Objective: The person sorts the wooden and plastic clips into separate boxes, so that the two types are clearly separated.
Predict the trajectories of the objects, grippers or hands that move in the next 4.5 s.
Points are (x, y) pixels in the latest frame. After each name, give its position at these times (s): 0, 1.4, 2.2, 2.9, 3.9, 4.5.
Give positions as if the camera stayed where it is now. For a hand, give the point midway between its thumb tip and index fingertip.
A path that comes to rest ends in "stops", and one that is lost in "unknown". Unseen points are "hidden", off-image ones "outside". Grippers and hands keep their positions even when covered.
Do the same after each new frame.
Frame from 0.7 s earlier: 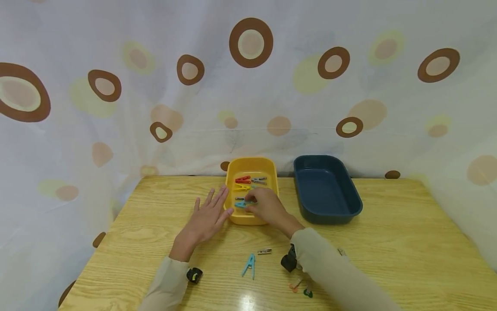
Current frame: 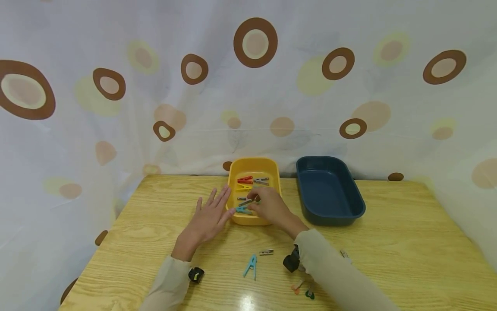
light blue plastic clip: (252, 266) (252, 266) (253, 272) (253, 265) (270, 220) (269, 204)
right hand: (253, 201) (261, 245) (257, 266) (258, 260) (274, 218) (274, 202)

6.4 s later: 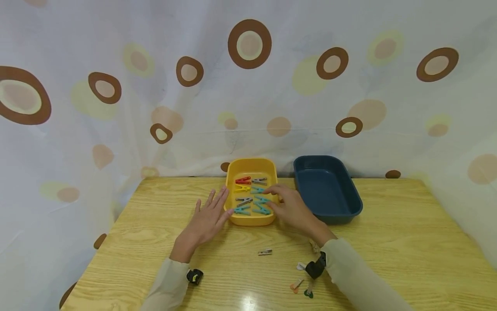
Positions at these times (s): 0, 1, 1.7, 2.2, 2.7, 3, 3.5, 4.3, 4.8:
left hand: (237, 198) (235, 198) (263, 224) (269, 234) (272, 239) (271, 243) (272, 248) (269, 250) (268, 251)
right hand: (269, 197) (318, 194) (339, 192) (347, 195) (349, 199) stops

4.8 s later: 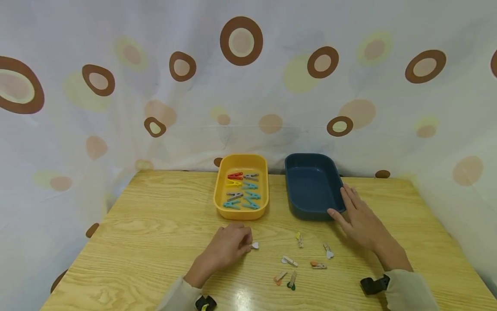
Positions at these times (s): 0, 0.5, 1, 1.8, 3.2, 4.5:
wooden clip with white heart: (253, 245) (256, 242) (260, 239) (272, 216) (302, 192) (325, 198)
left hand: (256, 244) (259, 241) (263, 238) (274, 217) (301, 192) (323, 195)

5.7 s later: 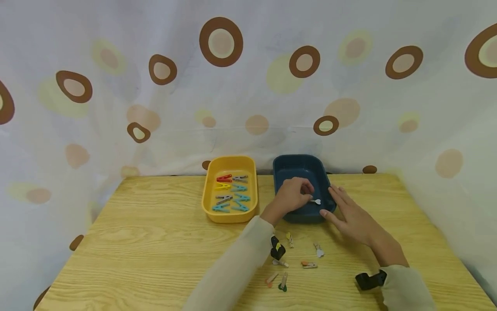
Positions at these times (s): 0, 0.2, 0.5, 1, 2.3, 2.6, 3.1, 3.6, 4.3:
wooden clip with yellow heart: (290, 239) (290, 239) (290, 239) (290, 239) (296, 243) (297, 245) (300, 243) (294, 231) (288, 225)
left hand: (316, 193) (315, 195) (314, 202) (305, 218) (300, 241) (302, 241) (305, 238) (299, 227) (290, 222)

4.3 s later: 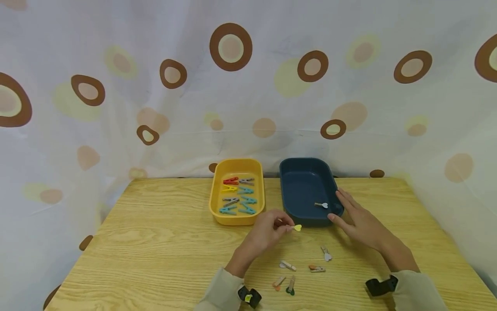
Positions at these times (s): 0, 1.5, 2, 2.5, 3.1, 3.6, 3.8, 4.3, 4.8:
wooden clip with yellow heart: (295, 228) (300, 197) (313, 189) (318, 188) (320, 193) (320, 195) stops
left hand: (297, 225) (300, 197) (312, 189) (318, 188) (320, 192) (319, 193) (319, 192) (319, 190) (317, 197)

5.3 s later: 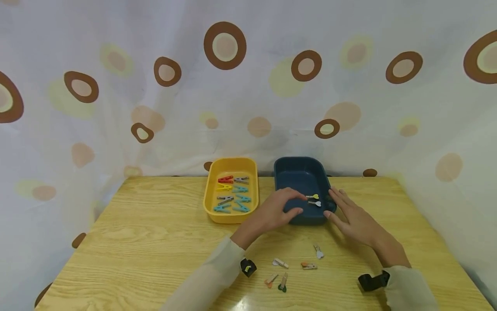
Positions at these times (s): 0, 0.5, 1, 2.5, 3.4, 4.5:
pale wooden clip with white heart: (280, 263) (280, 263) (280, 263) (277, 244) (274, 239) (274, 233)
left hand: (309, 204) (304, 222) (290, 241) (282, 241) (282, 237) (277, 229)

